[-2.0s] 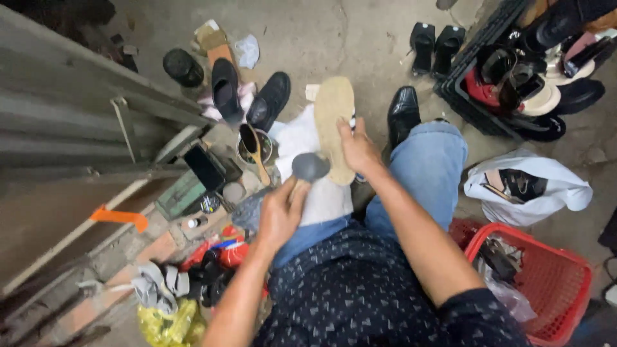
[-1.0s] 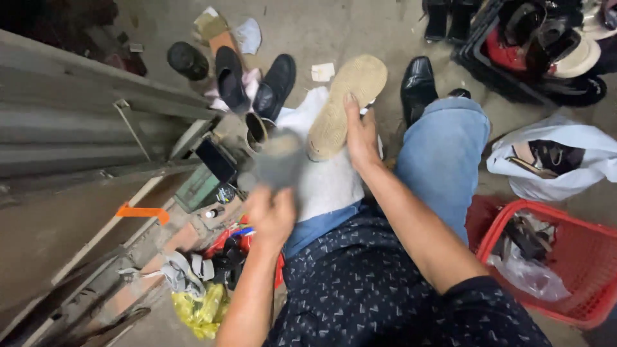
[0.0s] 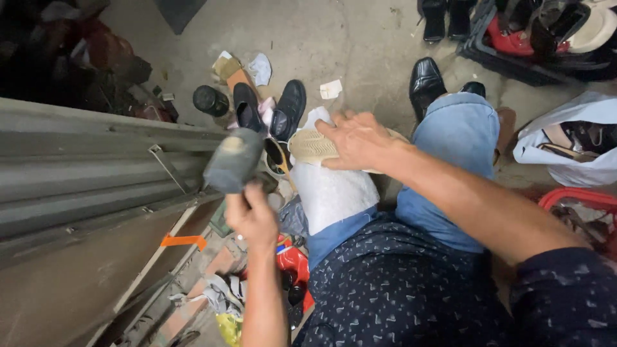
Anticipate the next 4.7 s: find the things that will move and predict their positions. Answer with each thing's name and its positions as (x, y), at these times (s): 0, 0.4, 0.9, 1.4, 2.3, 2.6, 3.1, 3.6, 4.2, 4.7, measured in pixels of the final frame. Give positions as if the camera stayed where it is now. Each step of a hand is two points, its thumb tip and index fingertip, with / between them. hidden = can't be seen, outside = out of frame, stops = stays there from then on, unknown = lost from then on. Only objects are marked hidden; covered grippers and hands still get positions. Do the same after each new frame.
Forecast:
dark rubber mallet with wooden handle: (235, 166) (287, 169) (222, 145) (267, 154) (247, 149) (259, 155) (256, 160) (303, 169) (317, 170) (312, 175)
white sneaker with black stripes and tan sole: (337, 150) (346, 166) (321, 144) (318, 151) (311, 117) (311, 121) (317, 118) (330, 117) stops
left hand: (251, 184)/(255, 182) (289, 185)/(294, 195) (240, 162)/(253, 169) (275, 169)/(280, 180) (260, 167)/(267, 172) (269, 171)/(277, 179) (268, 174)/(278, 183) (306, 187)/(306, 182) (316, 190)/(309, 176) (312, 193)/(310, 179)
right hand: (324, 164)/(317, 124) (324, 175)/(323, 137) (310, 127)/(313, 110) (311, 134)/(315, 117) (310, 103)/(325, 88) (309, 107)/(325, 96) (306, 111)/(336, 98) (323, 111)/(349, 100) (330, 115)/(355, 103) (345, 67)/(356, 58)

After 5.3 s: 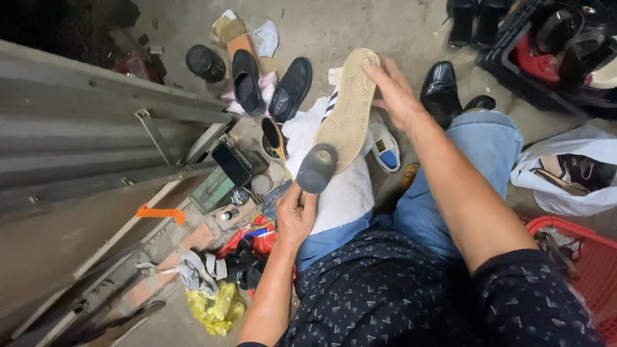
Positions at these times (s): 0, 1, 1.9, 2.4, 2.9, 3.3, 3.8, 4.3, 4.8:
dark rubber mallet with wooden handle: (315, 172) (263, 147) (286, 153) (299, 164) (284, 165) (299, 164) (281, 167) (289, 169) (305, 182)
white sneaker with black stripes and tan sole: (348, 111) (365, 127) (372, 131) (368, 140) (358, 142) (349, 151) (337, 150) (332, 137) (330, 130)
left hand: (313, 189)/(314, 179) (278, 170)/(282, 173) (295, 170)/(292, 161) (306, 179)/(306, 178) (293, 182)/(293, 191) (305, 179)/(304, 168) (291, 183)/(294, 190) (294, 186)/(298, 197) (307, 199)/(304, 211)
right hand: (363, 62)/(366, 57) (397, 93)/(404, 85) (409, 103)/(416, 100) (403, 121)/(414, 113) (399, 137)/(408, 133) (364, 193)/(396, 148) (351, 199)/(358, 158) (333, 189)/(351, 143) (335, 185)/(350, 136)

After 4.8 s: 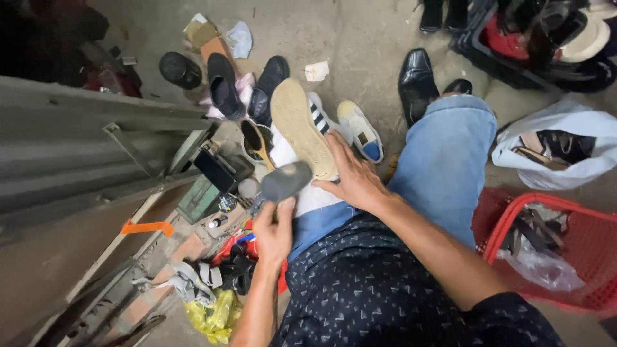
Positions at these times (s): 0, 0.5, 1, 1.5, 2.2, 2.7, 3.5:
dark rubber mallet with wooden handle: (285, 184) (294, 193) (290, 180) (266, 148) (237, 138) (255, 145) (284, 216)
white sneaker with black stripes and tan sole: (305, 130) (301, 129) (299, 130) (299, 131) (302, 148) (309, 149) (295, 160)
left hand: (289, 201)/(288, 214) (298, 214)/(296, 217) (293, 198)/(288, 211) (274, 170)/(281, 182) (247, 155)/(260, 174) (259, 162)/(264, 169) (292, 230)/(283, 220)
right hand: (316, 184)/(325, 134) (321, 186)/(318, 137) (319, 189)/(315, 141) (301, 178)/(313, 136) (316, 194)/(320, 157) (325, 192)/(327, 157) (315, 215)/(322, 169)

